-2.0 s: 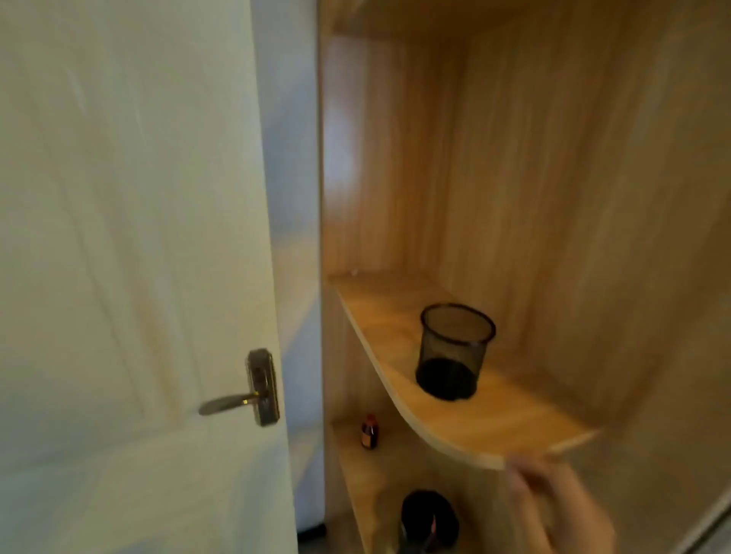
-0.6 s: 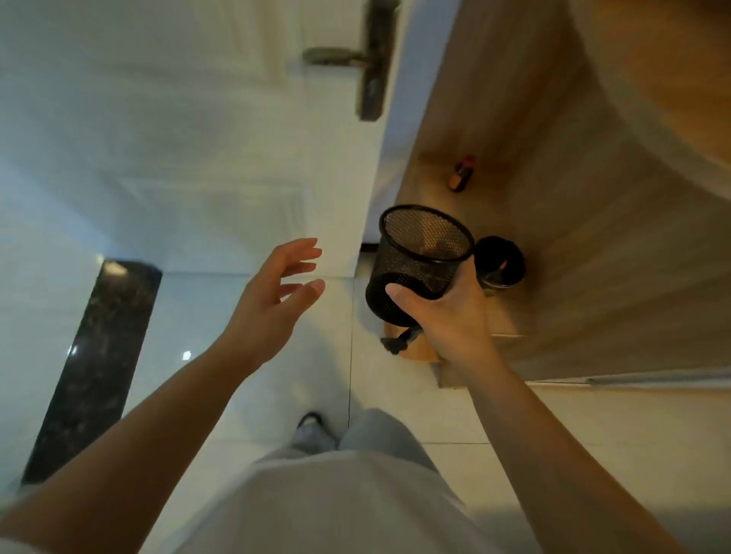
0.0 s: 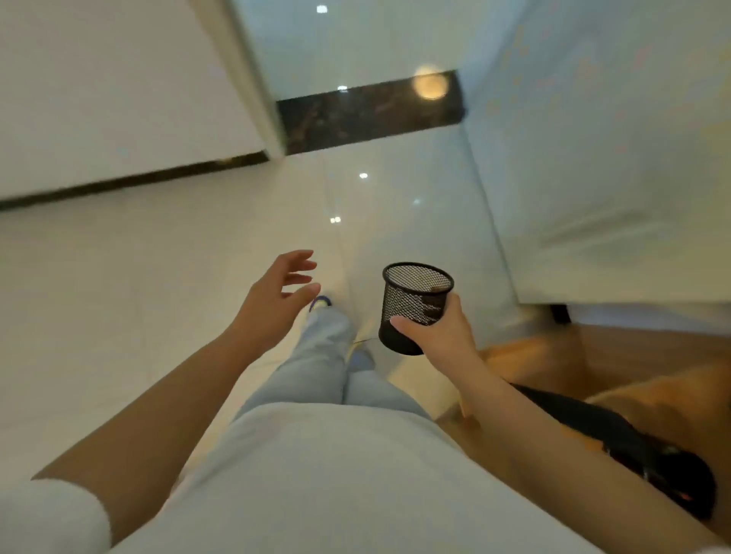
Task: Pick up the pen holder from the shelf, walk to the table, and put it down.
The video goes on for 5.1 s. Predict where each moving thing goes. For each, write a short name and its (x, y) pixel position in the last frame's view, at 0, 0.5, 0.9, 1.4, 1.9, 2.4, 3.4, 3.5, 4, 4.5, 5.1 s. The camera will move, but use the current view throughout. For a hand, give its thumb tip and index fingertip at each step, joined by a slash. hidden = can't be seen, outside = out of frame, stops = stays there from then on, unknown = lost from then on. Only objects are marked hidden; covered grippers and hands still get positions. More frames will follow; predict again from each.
black mesh pen holder: (413, 307) (120, 355) outside outside outside outside outside outside outside outside outside
left hand: (316, 281)/(316, 250) outside outside outside outside outside outside outside outside outside outside
right hand: (391, 318)/(423, 293) (107, 378)/(138, 326) outside outside outside outside outside outside outside outside outside

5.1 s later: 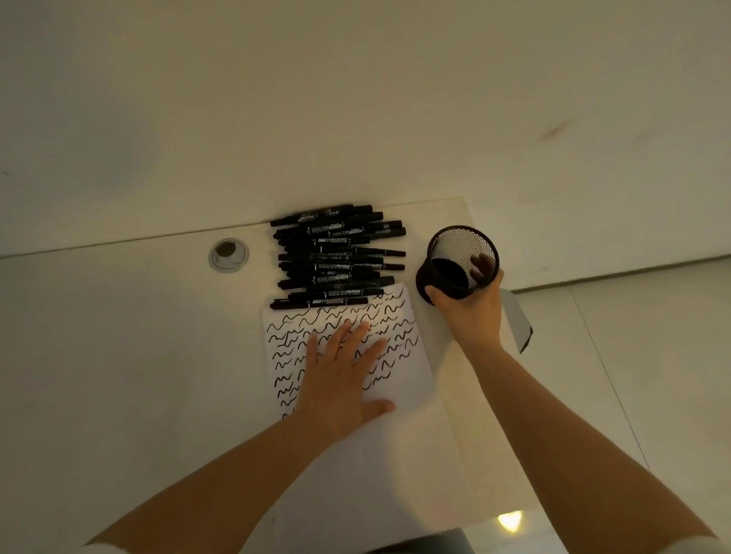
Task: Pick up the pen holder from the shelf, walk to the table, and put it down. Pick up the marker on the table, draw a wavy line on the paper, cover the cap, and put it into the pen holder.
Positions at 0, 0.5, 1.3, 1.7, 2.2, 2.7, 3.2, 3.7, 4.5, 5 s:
black mesh pen holder: (457, 266) (448, 261) (440, 262) stops
slim black marker: hidden (320, 298) (320, 298) (322, 288) (373, 358) (384, 394) (461, 346) (440, 344) (419, 341) (393, 351)
left hand: (395, 396)/(381, 328) (392, 392)/(383, 327) (349, 338)/(349, 315) (306, 293)/(302, 282) (353, 362)/(356, 371) (357, 404)/(348, 432) (340, 381)/(344, 387) (350, 367)/(346, 361) (349, 370)/(348, 362) (352, 370)/(343, 376)
right hand: (425, 286)/(475, 258) (426, 272)/(470, 242) (428, 285)/(466, 258) (442, 312)/(450, 291) (389, 355)/(379, 354) (376, 372)/(363, 402) (435, 336)/(430, 345) (416, 335)/(414, 350) (411, 317)/(393, 344) (384, 333)/(386, 348)

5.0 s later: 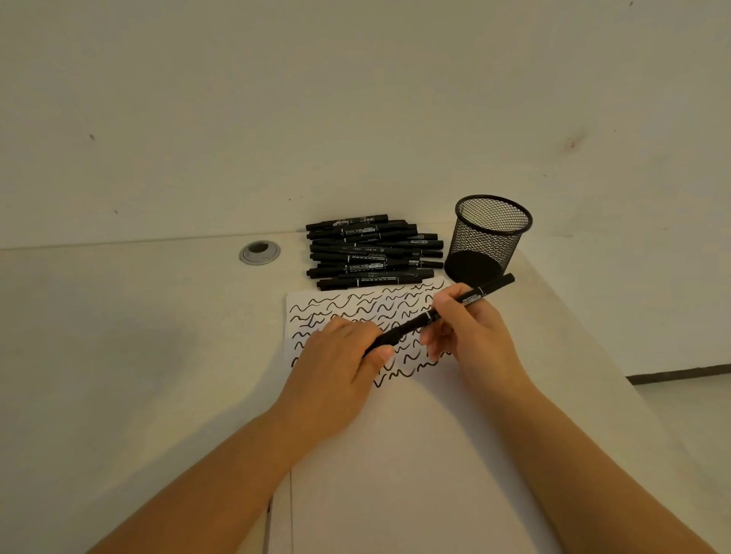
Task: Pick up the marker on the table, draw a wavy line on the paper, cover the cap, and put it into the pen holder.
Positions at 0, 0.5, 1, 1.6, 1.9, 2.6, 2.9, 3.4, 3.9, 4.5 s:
slim black marker: (443, 311) (430, 316) (427, 321) (416, 304) (420, 305) (516, 182) (504, 225) (500, 236) stops
slim black marker: (370, 281) (370, 281) (370, 281) (370, 281) (370, 281) (370, 281) (381, 282) (379, 282) (440, 264) (525, 286)
left hand: (391, 341)/(377, 358) (384, 337)/(381, 353) (383, 341)/(379, 366) (382, 317)/(386, 338) (380, 328)/(387, 339) (366, 266)/(372, 251) (358, 271)/(360, 259) (360, 272)/(356, 265) (417, 281)/(423, 283) (417, 329)/(405, 336)
right hand: (431, 295)/(434, 308) (408, 313)/(404, 325) (401, 322)/(401, 327) (416, 304)/(417, 336) (392, 331)/(381, 315) (514, 182)/(513, 174) (515, 205)/(508, 216) (503, 219)/(510, 218) (457, 246)/(445, 267) (510, 267)/(486, 288)

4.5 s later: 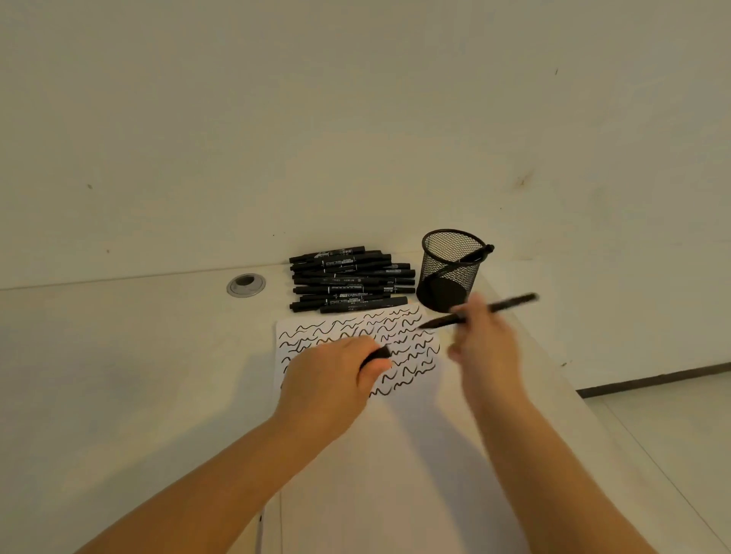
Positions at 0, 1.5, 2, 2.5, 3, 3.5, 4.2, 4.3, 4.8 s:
slim black marker: (479, 311) (479, 311) (438, 326) (402, 344) (402, 342) (383, 325) (468, 209) (473, 208) (468, 246)
left hand: (389, 352)/(380, 358) (371, 364)/(370, 374) (373, 364)/(370, 376) (370, 364)/(371, 378) (369, 356)/(368, 377) (352, 341)/(359, 338) (363, 283)/(366, 274) (355, 287)/(361, 279) (355, 304)/(351, 293)
right hand: (467, 294)/(447, 313) (447, 303)/(444, 309) (423, 317)/(415, 331) (380, 341)/(376, 353) (381, 346)/(377, 352) (390, 331)/(385, 351) (462, 205)/(470, 187) (468, 199)/(481, 176) (464, 246)/(478, 193)

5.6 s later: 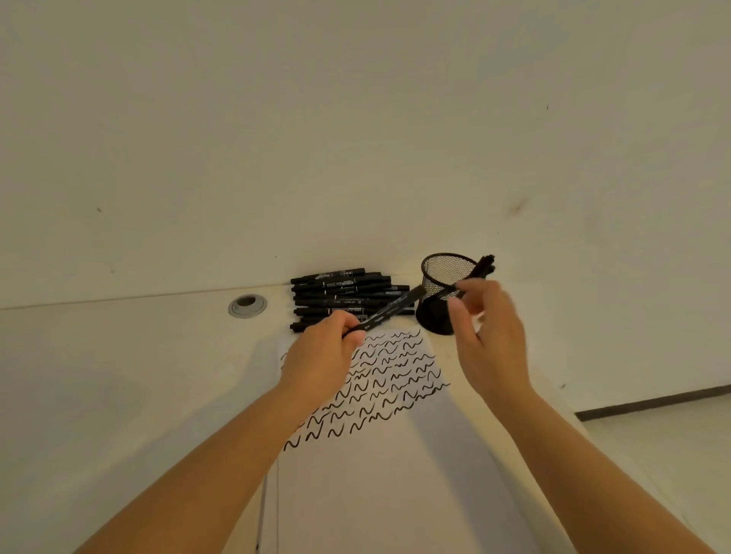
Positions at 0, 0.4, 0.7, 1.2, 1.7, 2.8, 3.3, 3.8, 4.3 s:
thick black marker: (386, 312) (421, 369) (441, 387) (442, 389) (441, 368) (471, 351) (396, 365) (378, 375) (377, 377)
left hand: (363, 325)/(362, 320) (396, 384)/(395, 389) (403, 410)/(388, 404) (399, 401)/(410, 442) (332, 375)/(342, 393) (340, 393)/(346, 394) (344, 396)/(347, 389) (350, 390)/(351, 394) (343, 398)/(353, 420)
right hand: (455, 295)/(452, 290) (430, 334)/(412, 353) (407, 368)/(403, 390) (405, 364)/(412, 396) (412, 364)/(405, 362) (449, 339)/(442, 344) (393, 350)/(388, 364) (378, 362)/(372, 377) (374, 367)/(369, 383)

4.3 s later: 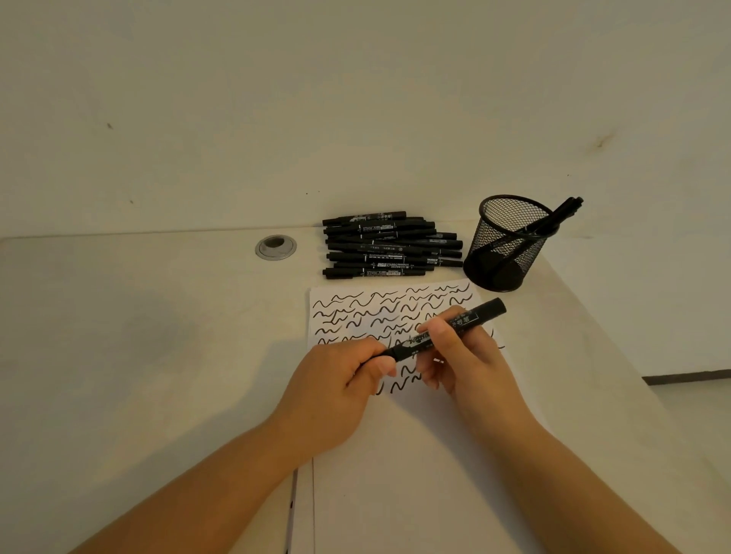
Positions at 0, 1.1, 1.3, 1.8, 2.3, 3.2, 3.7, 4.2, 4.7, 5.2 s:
thick black marker: (436, 332) (410, 298) (432, 295) (519, 200) (511, 217) (534, 236) stops
slim black marker: (375, 272) (375, 272) (375, 272) (375, 272) (388, 276) (485, 302) (492, 333) (580, 326) (567, 329) (570, 313)
left hand: (387, 352)/(398, 376) (367, 318)/(376, 342) (392, 296)/(393, 308) (365, 257)/(367, 246) (353, 267)/(351, 256) (429, 339)/(443, 337) (459, 356)/(437, 349) (434, 375)/(421, 367) (430, 366)/(424, 352) (422, 352)/(416, 340)
right hand: (428, 320)/(421, 338) (401, 317)/(405, 315) (416, 323)/(405, 300) (524, 183)/(525, 165) (510, 221)/(506, 192) (444, 304)/(423, 318) (462, 320)/(441, 343) (534, 315)/(535, 325) (529, 319)/(526, 330) (528, 298)/(515, 304)

